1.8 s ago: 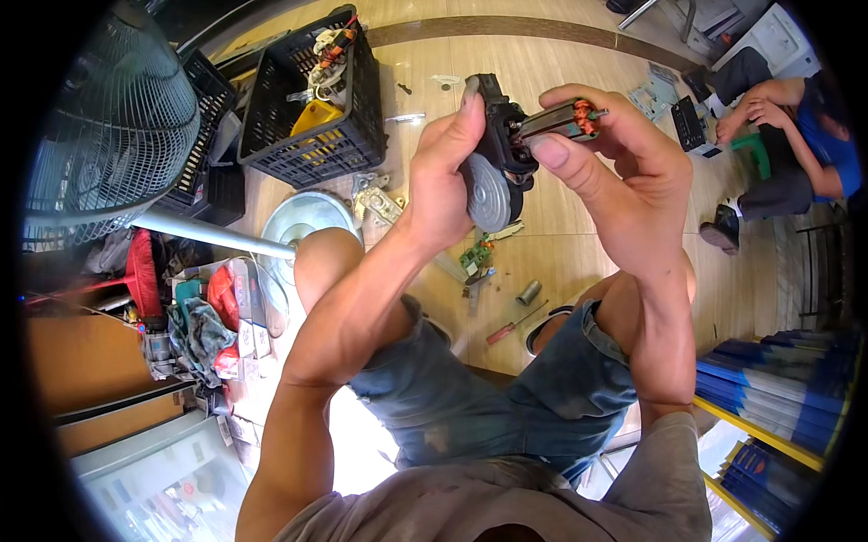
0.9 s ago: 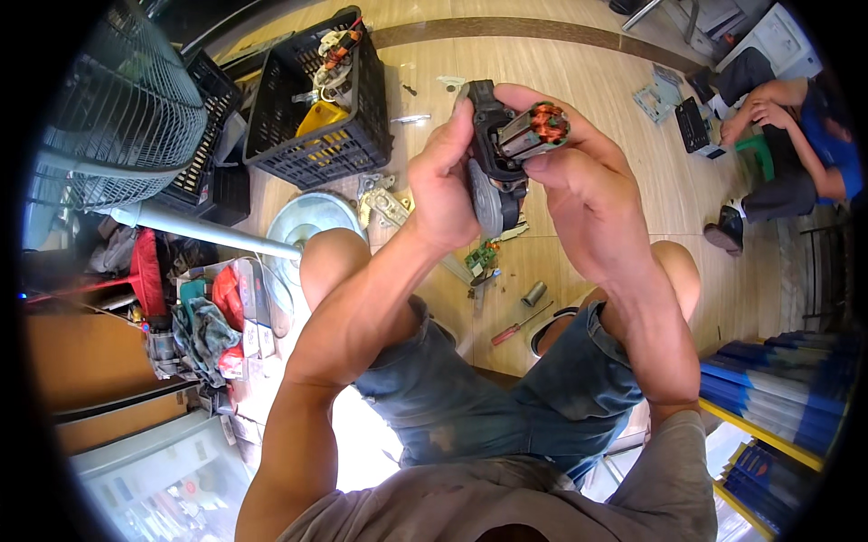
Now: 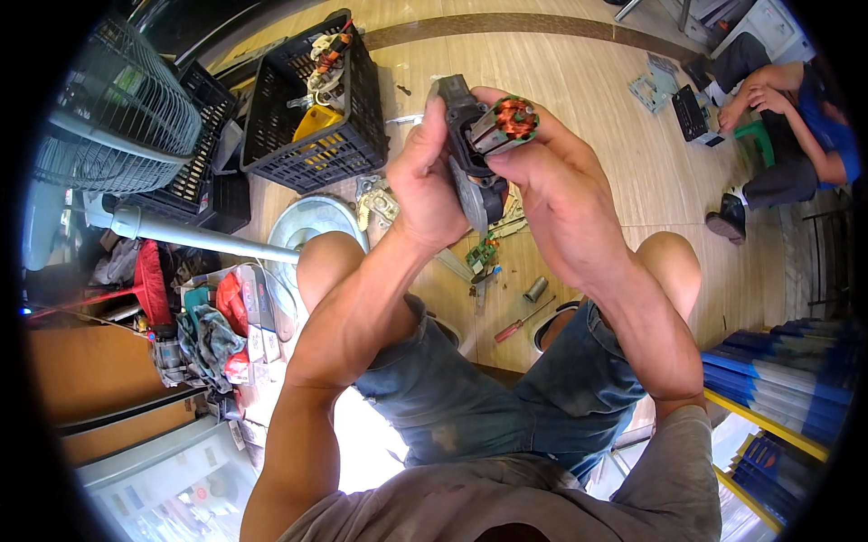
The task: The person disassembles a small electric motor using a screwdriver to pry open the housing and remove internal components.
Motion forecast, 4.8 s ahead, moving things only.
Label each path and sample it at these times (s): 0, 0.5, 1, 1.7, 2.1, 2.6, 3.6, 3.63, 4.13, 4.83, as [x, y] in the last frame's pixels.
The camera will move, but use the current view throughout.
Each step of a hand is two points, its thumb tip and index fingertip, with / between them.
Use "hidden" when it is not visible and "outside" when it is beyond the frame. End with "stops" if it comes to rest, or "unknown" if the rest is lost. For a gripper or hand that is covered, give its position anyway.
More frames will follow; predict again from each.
black electric gear motor with copper-wound rotor: [476, 137] [481, 140] [487, 145] [484, 152] [494, 137] [504, 143] [508, 143] [508, 143] [489, 147] [496, 133]
left hand: [413, 97]/[482, 107] [423, 99]/[484, 107] [430, 101]/[491, 104] [431, 108]/[469, 93] [515, 200]/[482, 77] [548, 257]/[476, 79] [533, 260]/[476, 68] [533, 254]/[475, 70] [534, 257]/[470, 77] [542, 237]/[471, 69]
right hand: [499, 155]/[477, 101] [506, 156]/[475, 104] [513, 162]/[479, 108] [497, 180]/[470, 116] [503, 169]/[573, 65] [484, 202]/[574, 67] [522, 172]/[515, 94] [523, 172]/[515, 94] [511, 177]/[501, 99] [510, 168]/[508, 89]

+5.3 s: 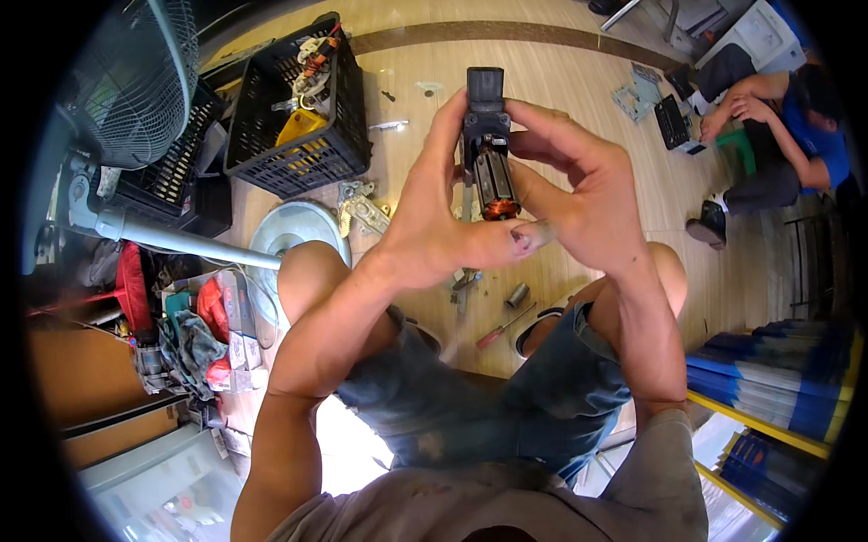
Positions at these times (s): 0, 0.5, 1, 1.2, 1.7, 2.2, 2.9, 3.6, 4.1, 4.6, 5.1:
black electric gear motor with copper-wound rotor: [488, 142] [504, 159] [517, 185] [519, 190] [507, 186] [450, 132] [437, 136] [412, 163] [463, 146] [476, 145] [473, 140]
red-handled screwdriver: [505, 328] [505, 328] [505, 328] [505, 328] [505, 328] [505, 328] [505, 328] [509, 199] [666, 221] [665, 247] [646, 270]
left hand: [531, 234]/[478, 89] [549, 249]/[501, 109] [545, 272]/[520, 146] [543, 278]/[523, 154] [534, 266]/[517, 151] [479, 177]/[454, 95] [463, 249]/[450, 75] [444, 296]/[410, 80] [499, 251]/[457, 86] [510, 246]/[476, 88] [495, 233]/[475, 84]
right hand: [515, 169]/[510, 98] [533, 162]/[546, 101] [544, 187]/[566, 182] [548, 192]/[568, 188] [533, 193]/[550, 188] [518, 204]/[526, 202] [497, 329]/[501, 326] [528, 183]/[534, 199] [717, 267]/[674, 209] [626, 306]/[631, 248] [572, 316]/[591, 268]

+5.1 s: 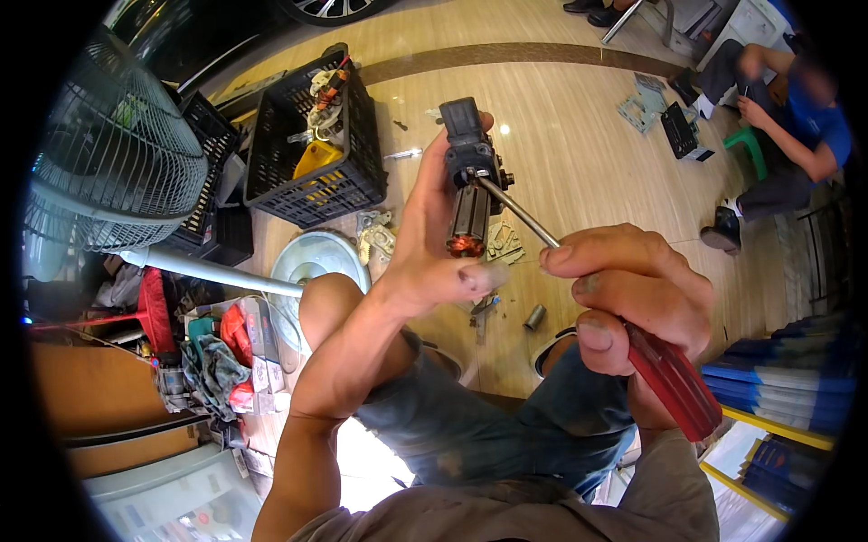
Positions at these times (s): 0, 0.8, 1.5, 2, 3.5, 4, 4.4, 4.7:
black electric gear motor with copper-wound rotor: [472, 176] [447, 176] [447, 191] [445, 192] [504, 212] [512, 220] [508, 213] [507, 214]
red-handled screwdriver: [599, 295] [587, 298] [582, 313] [601, 288] [641, 276] [647, 289] [650, 282] [636, 292]
left hand: [492, 263]/[474, 119] [465, 278]/[461, 118] [451, 314]/[450, 117] [486, 320]/[434, 112] [526, 319]/[496, 148] [534, 325]/[508, 159] [530, 317]/[506, 155] [529, 313]/[504, 157]
right hand: [563, 335]/[582, 290] [555, 346]/[564, 307] [543, 357]/[559, 333] [608, 368]/[594, 296] [631, 292]/[604, 261] [595, 285]/[605, 272] [615, 277]/[622, 259] [600, 297]/[612, 277]

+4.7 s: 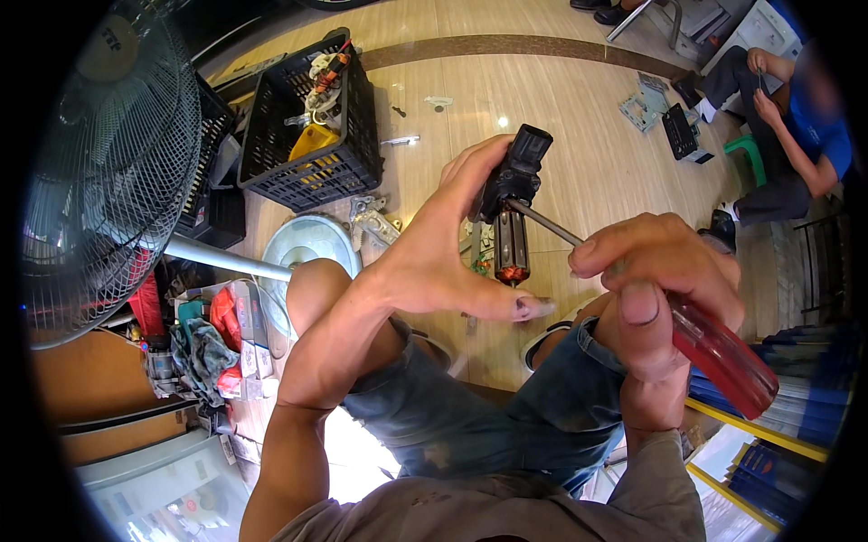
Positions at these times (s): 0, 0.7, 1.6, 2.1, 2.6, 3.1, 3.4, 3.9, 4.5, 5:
black electric gear motor with copper-wound rotor: [509, 202] [502, 207] [504, 207] [500, 204] [499, 203] [507, 205] [503, 199] [484, 184] [500, 188] [474, 165]
red-handled screwdriver: [636, 289] [627, 271] [635, 262] [635, 255] [634, 261] [638, 268] [651, 226] [683, 284] [671, 233] [561, 270]
left hand: [528, 304]/[507, 144] [523, 310]/[507, 154] [526, 309]/[513, 158] [513, 307]/[506, 151] [512, 306]/[504, 150] [523, 306]/[513, 154] [513, 300]/[511, 144] [446, 270]/[509, 131] [454, 165]/[513, 156] [425, 129]/[483, 131]
right hand: [605, 290]/[617, 271] [619, 278]/[602, 268] [639, 255]/[605, 252] [652, 255]/[608, 250] [644, 256]/[606, 250] [643, 248]/[613, 252] [694, 196]/[644, 214] [754, 314]/[672, 273] [685, 211]/[623, 202] [515, 274]/[539, 245]

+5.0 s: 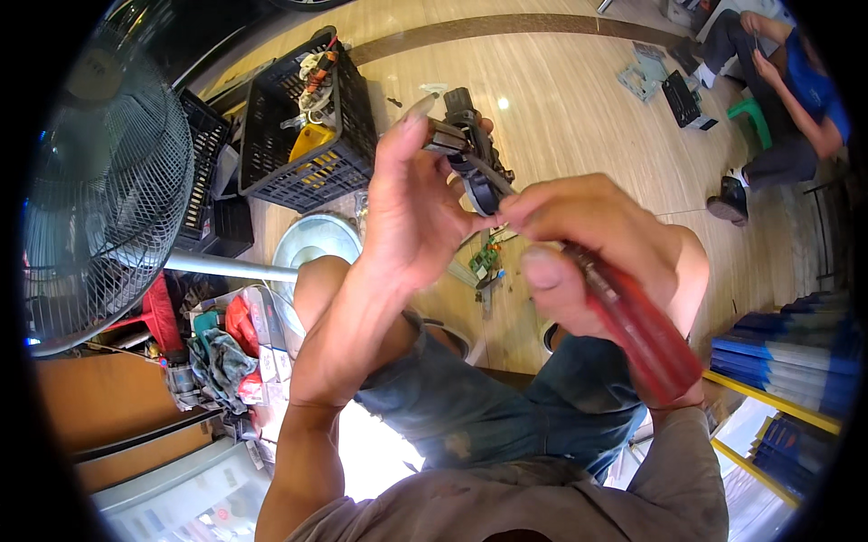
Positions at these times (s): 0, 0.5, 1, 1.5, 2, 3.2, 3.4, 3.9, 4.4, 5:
black electric gear motor with copper-wound rotor: [467, 146] [462, 149] [466, 142] [467, 143] [475, 147] [470, 145] [461, 139] [453, 131] [446, 113] [515, 154]
red-handled screwdriver: [563, 248] [490, 283] [488, 275] [469, 279] [442, 267] [464, 255] [478, 243] [566, 201] [589, 205] [681, 183]
left hand: [410, 115]/[474, 111] [410, 127]/[466, 111] [395, 120]/[476, 110] [392, 125]/[469, 107] [410, 128]/[470, 111] [406, 114]/[466, 112] [419, 113]/[462, 119] [408, 85]/[472, 105] [463, 107]/[469, 95] [567, 249]/[499, 118]
right hand: [514, 256]/[538, 224] [453, 280]/[471, 261] [453, 274]/[485, 254] [439, 276]/[471, 258] [425, 285]/[448, 265] [457, 259]/[469, 243] [460, 245]/[481, 232] [536, 184]/[533, 179] [560, 178]/[558, 182] [776, 167]/[686, 174]

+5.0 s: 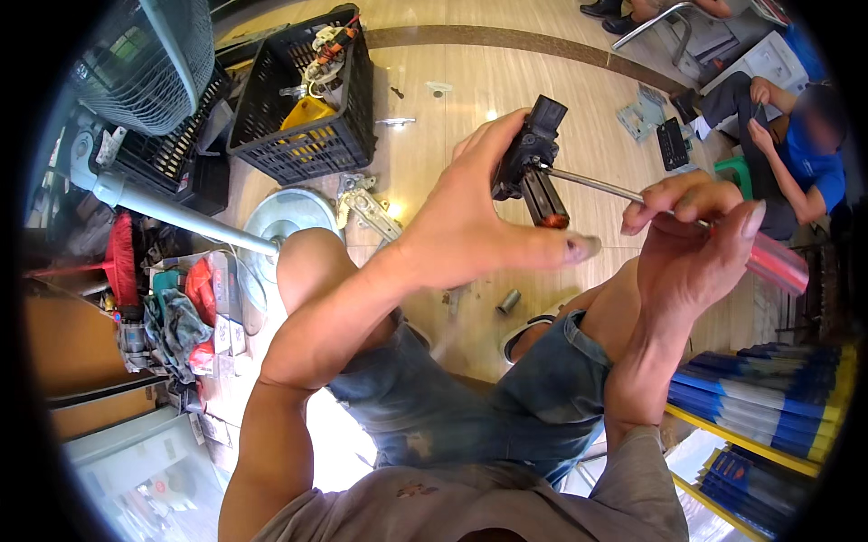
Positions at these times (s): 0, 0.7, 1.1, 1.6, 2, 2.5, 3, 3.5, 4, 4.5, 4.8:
black electric gear motor with copper-wound rotor: [533, 163] [537, 172] [536, 175] [538, 182] [544, 195] [539, 193] [543, 212] [544, 210] [527, 203] [519, 193] [517, 189]
red-handled screwdriver: [682, 215] [673, 211] [667, 213] [658, 208] [657, 213] [657, 226] [654, 213] [659, 206] [645, 202] stops
left hand: [570, 258]/[520, 126] [573, 252]/[527, 137] [561, 252]/[529, 131] [572, 261]/[539, 149] [562, 270]/[548, 154] [575, 267]/[558, 172] [559, 284]/[558, 179] [576, 279]/[554, 194] [561, 270]/[543, 184] [555, 262]/[533, 179] [558, 256]/[535, 170]
right hand: [766, 216]/[687, 209] [739, 202]/[664, 195] [704, 194]/[649, 197] [690, 173]/[645, 188] [666, 162]/[640, 188] [659, 183]/[634, 206] [640, 166]/[623, 199] [658, 166]/[635, 191] [657, 164]/[625, 188] [655, 157]/[618, 180] [658, 163]/[619, 182]

